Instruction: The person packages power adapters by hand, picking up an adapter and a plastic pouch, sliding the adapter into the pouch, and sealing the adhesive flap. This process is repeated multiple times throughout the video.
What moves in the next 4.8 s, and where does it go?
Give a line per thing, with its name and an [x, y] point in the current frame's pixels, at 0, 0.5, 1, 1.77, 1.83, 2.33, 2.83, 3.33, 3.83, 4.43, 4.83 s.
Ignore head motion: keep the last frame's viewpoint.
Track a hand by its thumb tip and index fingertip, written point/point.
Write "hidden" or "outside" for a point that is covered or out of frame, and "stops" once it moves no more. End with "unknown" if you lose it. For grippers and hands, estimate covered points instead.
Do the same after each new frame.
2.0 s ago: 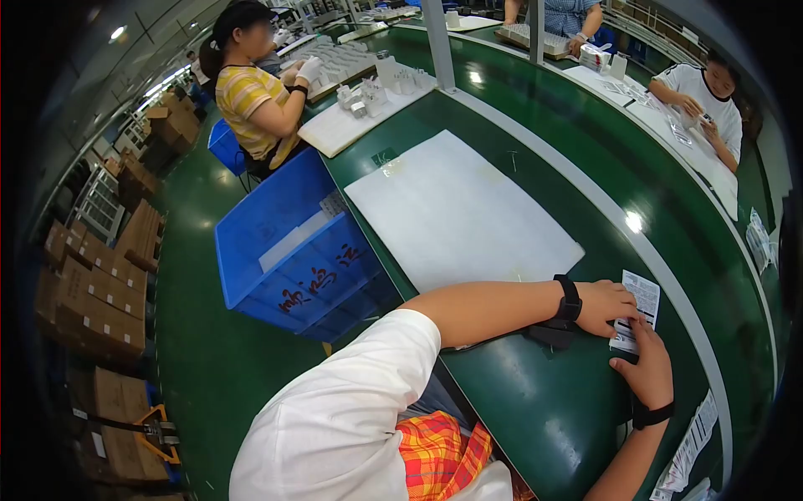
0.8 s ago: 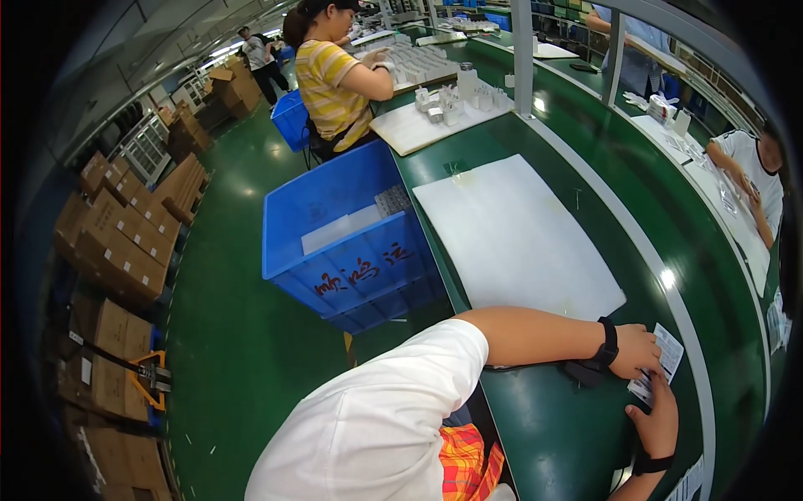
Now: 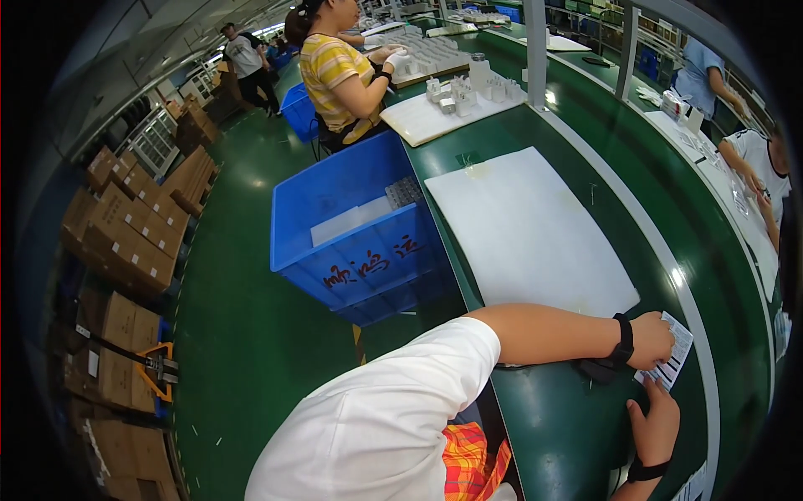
left hand: [649, 365]/[655, 362] [652, 361]/[655, 355] [659, 351]/[666, 345] [643, 358]/[665, 343] stops
right hand: [632, 408]/[651, 379] [632, 408]/[652, 374] [627, 404]/[647, 369] [621, 403]/[642, 371] [621, 403]/[642, 371] [623, 401]/[644, 371] [622, 401]/[643, 372] [622, 400]/[645, 371] [620, 400]/[642, 371] [609, 391]/[627, 378] [602, 371]/[615, 366]

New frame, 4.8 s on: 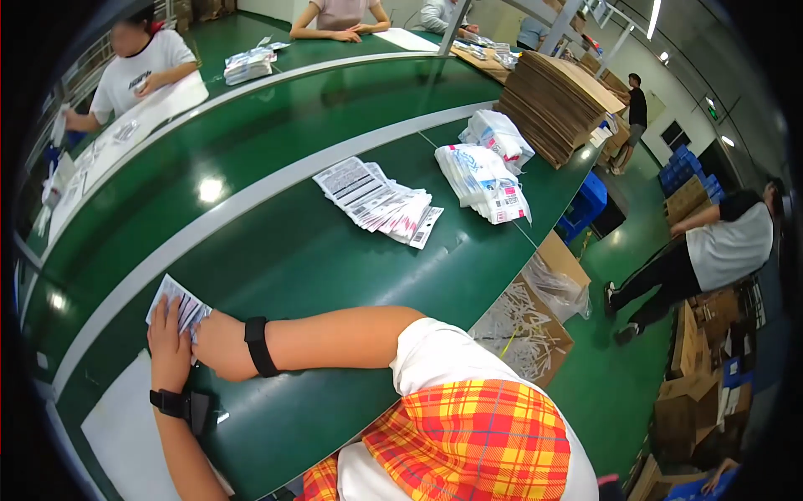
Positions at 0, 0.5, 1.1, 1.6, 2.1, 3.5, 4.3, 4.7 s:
left hand: [179, 334]/[173, 302] [183, 332]/[176, 299] [212, 304]/[199, 275] [215, 301]/[204, 274] [201, 313]/[190, 282] [189, 323]/[182, 292] stops
right hand: [221, 368]/[215, 351] [218, 363]/[213, 352] [233, 354]/[203, 337] [235, 352]/[204, 338] [290, 478]/[263, 479] outside [287, 465]/[267, 453] [295, 471]/[271, 456]

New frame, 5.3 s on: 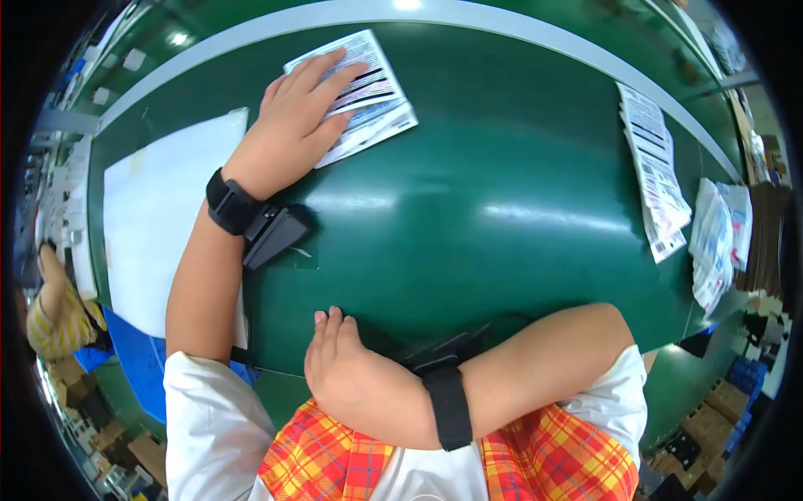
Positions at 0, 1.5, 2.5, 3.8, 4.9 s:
left hand: [339, 115]/[360, 69] [300, 109]/[328, 71] [305, 119]/[327, 76] [354, 126]/[382, 91] [351, 125]/[377, 85]
right hand: [335, 375]/[327, 335] [310, 338]/[309, 323] [326, 350]/[326, 338] [357, 347]/[346, 336] [354, 347]/[340, 337]

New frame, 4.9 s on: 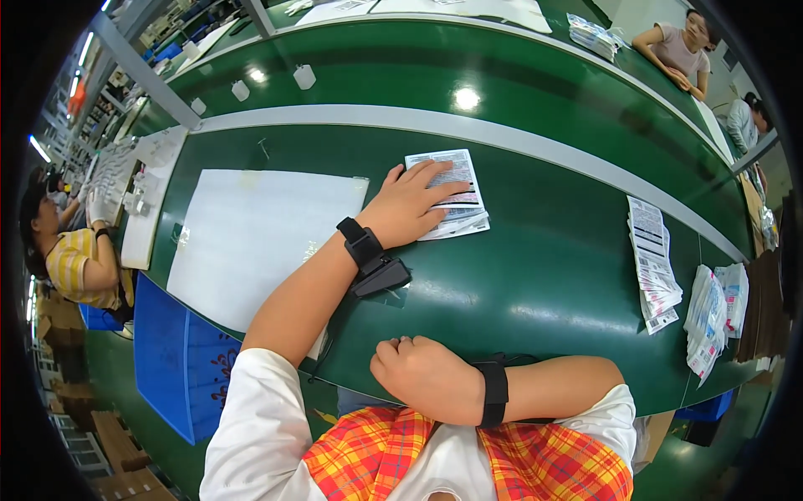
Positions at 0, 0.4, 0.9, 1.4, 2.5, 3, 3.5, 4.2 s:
printed plastic pouch: [448, 193] [448, 193] [448, 193] [448, 193] [444, 195] [451, 187] [469, 195] [449, 194]
white power adapter: [304, 76] [304, 76] [304, 76] [338, 78] [460, 236] [473, 224] hidden hidden
left hand: [440, 210]/[464, 185] [447, 211]/[467, 185] [471, 208]/[484, 180] [486, 213]/[489, 186] [451, 201]/[459, 184] [461, 225]/[471, 187] [449, 201]/[458, 165] [446, 176]/[446, 163]
right hand: [407, 376]/[400, 364] [410, 374]/[403, 361] [370, 237]/[361, 219] [333, 78]/[345, 58] [472, 252]/[479, 209] [482, 230]/[495, 211] [487, 209]/[496, 200] [473, 204]/[472, 187]

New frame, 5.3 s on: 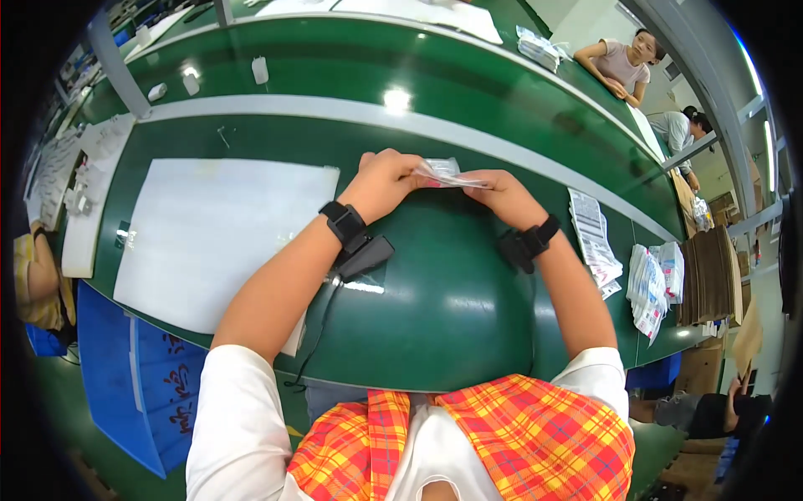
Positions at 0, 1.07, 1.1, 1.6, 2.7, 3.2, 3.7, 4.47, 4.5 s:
printed plastic pouch: [444, 174] [438, 190] [438, 190] [440, 188] [436, 191] [454, 182] [534, 87] stops
printed plastic pouch: hidden hidden hidden hidden hidden [581, 209] [584, 223] [432, 192] [433, 193]
left hand: [417, 177]/[426, 173] [413, 221]/[433, 207] [414, 221]/[433, 207] [414, 219]/[434, 205] [416, 215]/[421, 200] [422, 231]/[419, 183] [419, 230]/[413, 174] [416, 179]/[417, 167] [416, 178]/[416, 167]
right hand: [464, 186]/[454, 182] [427, 233]/[431, 231] [428, 232]/[432, 230] [433, 231]/[431, 228] [514, 245]/[521, 221] [471, 179]/[474, 172] [586, 230]/[587, 220] [425, 223]/[421, 212] [426, 225]/[421, 214]

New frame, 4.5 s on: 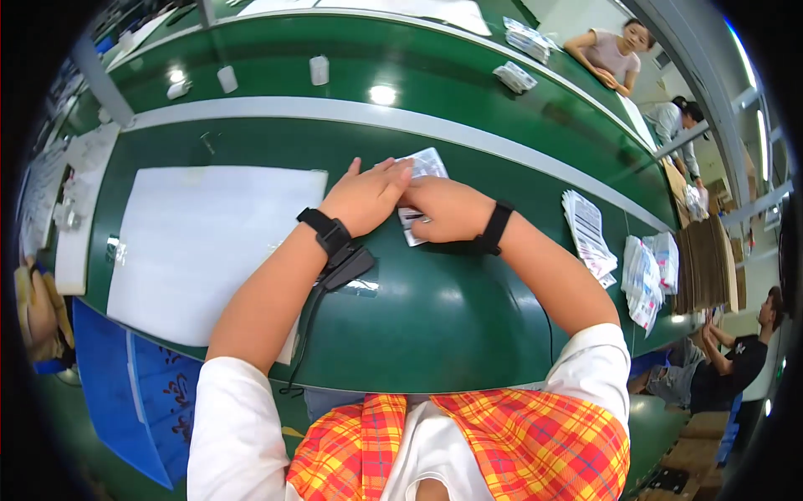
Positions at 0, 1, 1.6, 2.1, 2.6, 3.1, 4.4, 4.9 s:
printed plastic pouch: [423, 192] [365, 159] [405, 183] [393, 169] [393, 167] [404, 166] [430, 193] [431, 188]
white power adapter: [319, 70] [340, 66] [437, 147] hidden hidden hidden hidden hidden
left hand: [405, 176]/[406, 164] [417, 210]/[421, 178] [387, 198]/[399, 179] [389, 193]/[386, 160] [365, 173]/[373, 135] [383, 167]/[382, 156] [405, 200]/[415, 197] [409, 210]/[424, 204]
right hand: [417, 224]/[412, 212] [327, 82]/[345, 51] [420, 180]/[426, 137] [398, 197]/[412, 166] [398, 193]/[405, 179] [464, 145]/[463, 122] [483, 208]/[455, 203] [429, 231]/[427, 227]

